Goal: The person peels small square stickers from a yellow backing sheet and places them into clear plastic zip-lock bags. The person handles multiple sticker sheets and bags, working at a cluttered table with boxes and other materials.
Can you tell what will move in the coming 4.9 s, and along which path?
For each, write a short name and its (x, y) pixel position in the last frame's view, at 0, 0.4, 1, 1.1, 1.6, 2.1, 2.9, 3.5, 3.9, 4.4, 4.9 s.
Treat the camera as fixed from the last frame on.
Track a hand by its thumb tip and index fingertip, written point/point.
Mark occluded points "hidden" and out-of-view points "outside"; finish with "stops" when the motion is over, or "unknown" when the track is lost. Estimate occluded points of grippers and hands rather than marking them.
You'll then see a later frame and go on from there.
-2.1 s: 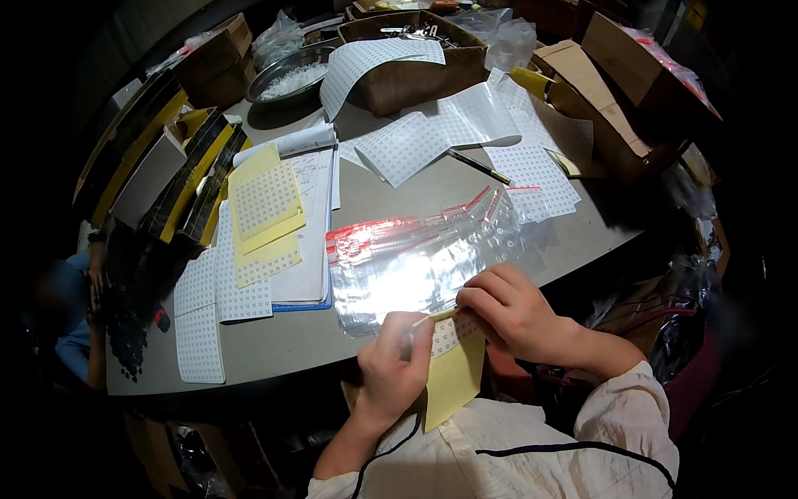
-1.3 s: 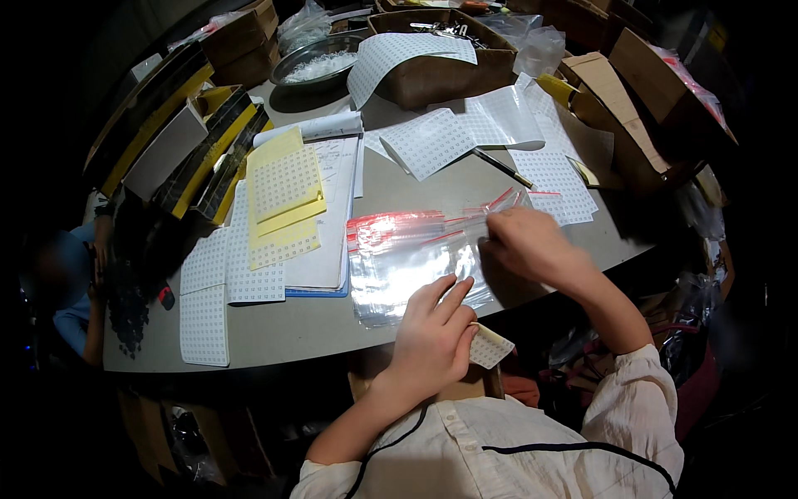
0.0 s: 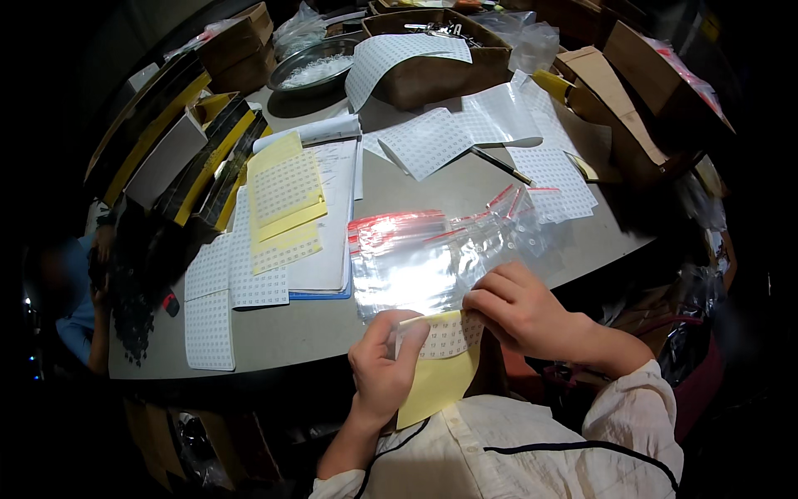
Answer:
yellow sticker sheet, partly peeled: (440, 362) (432, 363) (476, 344) (484, 350) (487, 353) (428, 364) (473, 339) (471, 348) (437, 333) (428, 329) (451, 308)
left hand: (420, 328)/(417, 324) (406, 328)/(403, 325) (457, 330)/(453, 323) (471, 337)/(467, 328) (460, 340)/(459, 332) (389, 339)/(382, 331) (451, 332)/(449, 322) (448, 334)/(446, 330) (398, 330)/(397, 324) (361, 308)/(376, 298) (321, 309)/(366, 296)
right hand: (484, 314)/(478, 304) (480, 321)/(475, 315) (482, 250)/(496, 233) (486, 246)/(496, 231) (467, 249)/(476, 236) (483, 320)/(477, 305) (500, 262)/(495, 253) (465, 239)/(467, 218) (476, 254)/(466, 244) (472, 281)/(449, 266) (499, 232)/(466, 245)

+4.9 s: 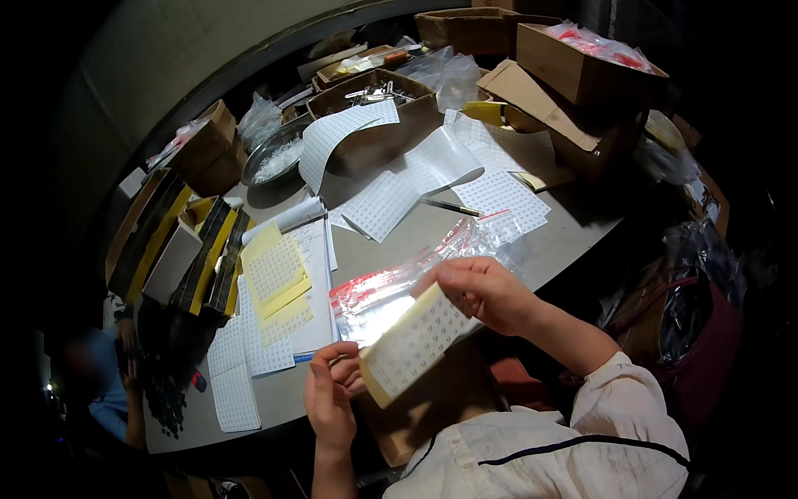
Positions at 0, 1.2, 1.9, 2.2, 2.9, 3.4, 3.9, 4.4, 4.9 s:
yellow sticker sheet, partly peeled: (415, 343) (369, 216) (313, 213) (320, 222) (310, 226) (312, 223) (311, 223) (300, 220) (300, 220)
curled white sticker sheet: (380, 205) (380, 205) (380, 205) (380, 205) (380, 205) (382, 207) (360, 186) (345, 199) (334, 206)
left hand: (311, 362)/(349, 347) (358, 252)/(342, 220) (319, 253)/(317, 228) (316, 258)/(304, 235) (302, 253)/(273, 233) (305, 250)/(282, 231) (307, 250)/(286, 230) (311, 229)/(318, 232) (330, 239)/(320, 227)
right hand: (436, 272)/(416, 289) (417, 209)/(395, 158) (413, 203)/(407, 176) (424, 196)/(420, 160) (412, 197)/(403, 164) (401, 209)/(374, 180) (393, 169)/(385, 160) (391, 189)/(371, 180) (397, 212)/(377, 173)

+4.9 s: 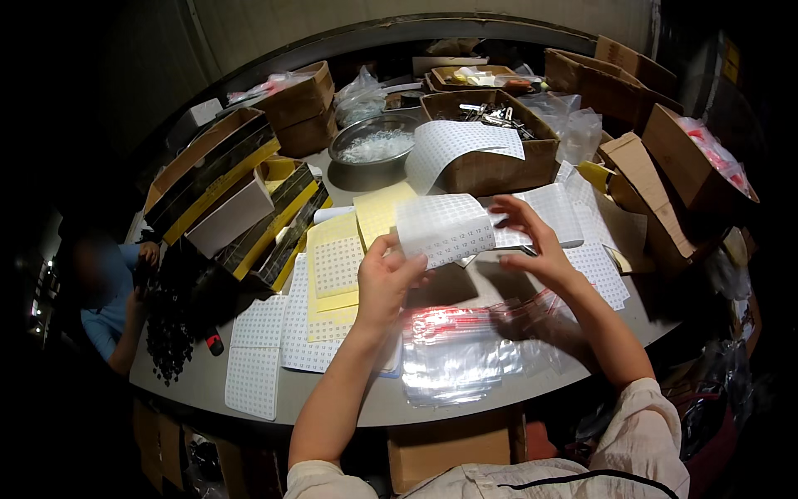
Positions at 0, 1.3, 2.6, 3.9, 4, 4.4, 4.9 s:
curled white sticker sheet: (445, 228) (503, 184) (481, 227) (494, 192) (483, 197) (484, 204) (472, 217)
left hand: (423, 258)/(413, 239) (356, 245)/(346, 231) (240, 293)/(321, 208) unknown
right hand: (502, 256)/(493, 208) (534, 201)/(526, 202) (512, 228)/(503, 218) (527, 205)/(521, 208) (524, 208)/(517, 210) (511, 221)/(509, 227) (512, 228)/(507, 236)

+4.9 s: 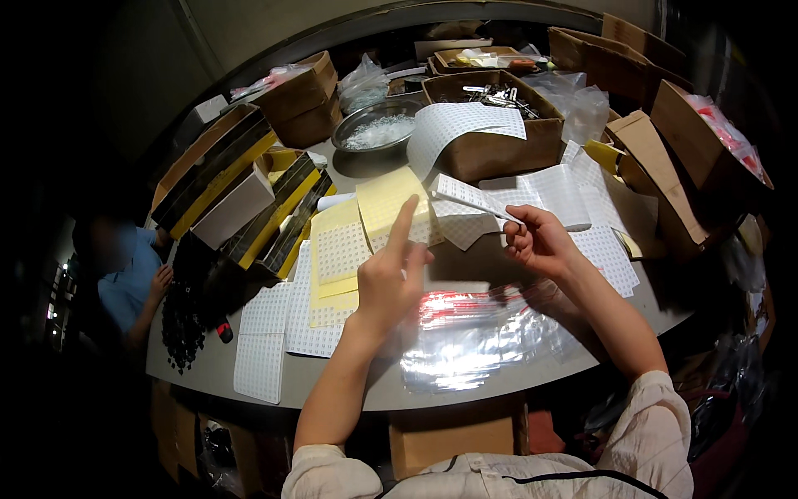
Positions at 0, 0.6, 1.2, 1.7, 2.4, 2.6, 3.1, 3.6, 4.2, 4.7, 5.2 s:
curled white sticker sheet: (471, 200) (470, 203) (462, 206) (478, 199) (479, 193) (481, 192) (478, 193) (478, 193) (479, 193) (476, 206) (492, 187)
left hand: (417, 249)/(412, 200) (418, 266)/(434, 224) (406, 261)/(422, 225) (400, 266)/(411, 251) (392, 260)/(403, 241) (388, 256)/(397, 234) (385, 257)/(395, 232) unknown
right hand: (513, 210)/(509, 219) (505, 215)/(490, 218) (497, 220)/(482, 223) (510, 206)/(495, 209) (510, 203)/(495, 209) (510, 203)/(495, 208) (511, 205)/(494, 205) (511, 204)/(494, 206) (507, 206)/(494, 210) (510, 211)/(496, 212) (516, 198)/(502, 198)

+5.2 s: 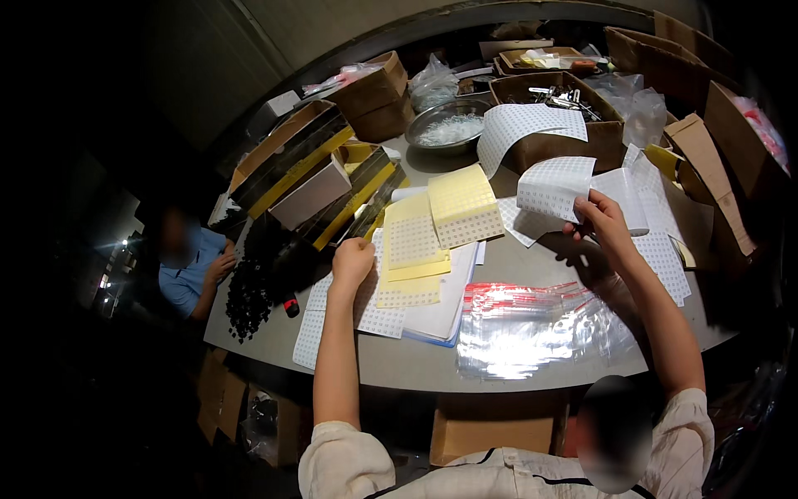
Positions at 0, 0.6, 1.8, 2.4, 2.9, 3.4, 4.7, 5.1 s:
curled white sticker sheet: (554, 187) (550, 200) (554, 210) stops
long white sticker sheet: (375, 306) (344, 286) (510, 418) (524, 429) (529, 424) (525, 421) (525, 399) (526, 407)
stack of yellow sticker sheets: (411, 247) (408, 258) (408, 269) stops
left hand: (370, 246)/(368, 248) (321, 235)/(316, 236) (509, 387)/(516, 378) (522, 399)/(524, 391) (525, 394)/(529, 390) (515, 387)/(519, 380) (507, 393)/(513, 381) (522, 402)/(528, 390)
right hand: (577, 199)/(564, 199) (573, 203)/(572, 213) (541, 389)/(541, 370) (560, 372)/(559, 366) (580, 332)/(579, 322) (558, 361)/(552, 347) (567, 384)/(562, 366) (546, 397)/(542, 384)

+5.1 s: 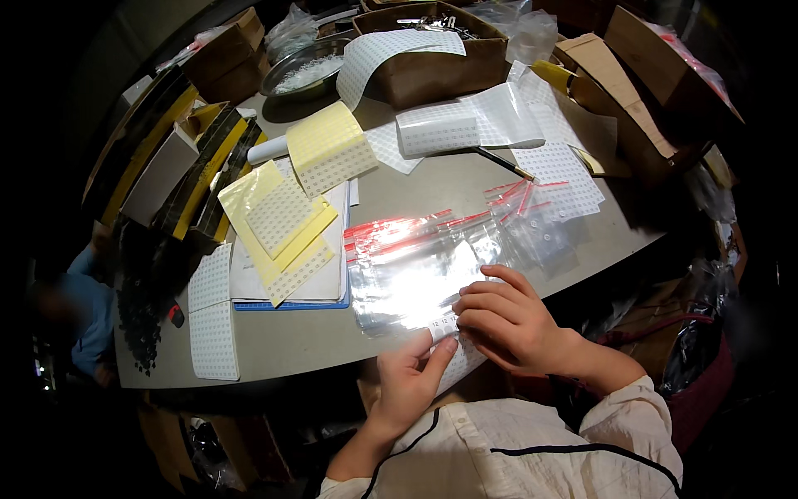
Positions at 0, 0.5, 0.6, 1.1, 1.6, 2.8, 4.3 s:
long white sticker sheet: (456, 349) (479, 340) (478, 337) (472, 330) (477, 336) (464, 340) (465, 344)
right hand: (477, 334)/(468, 321) (500, 273)/(495, 267) (511, 254)/(507, 246) (510, 249)/(504, 237) (499, 252)/(495, 240) (458, 262)/(450, 252) (520, 270)/(505, 257)

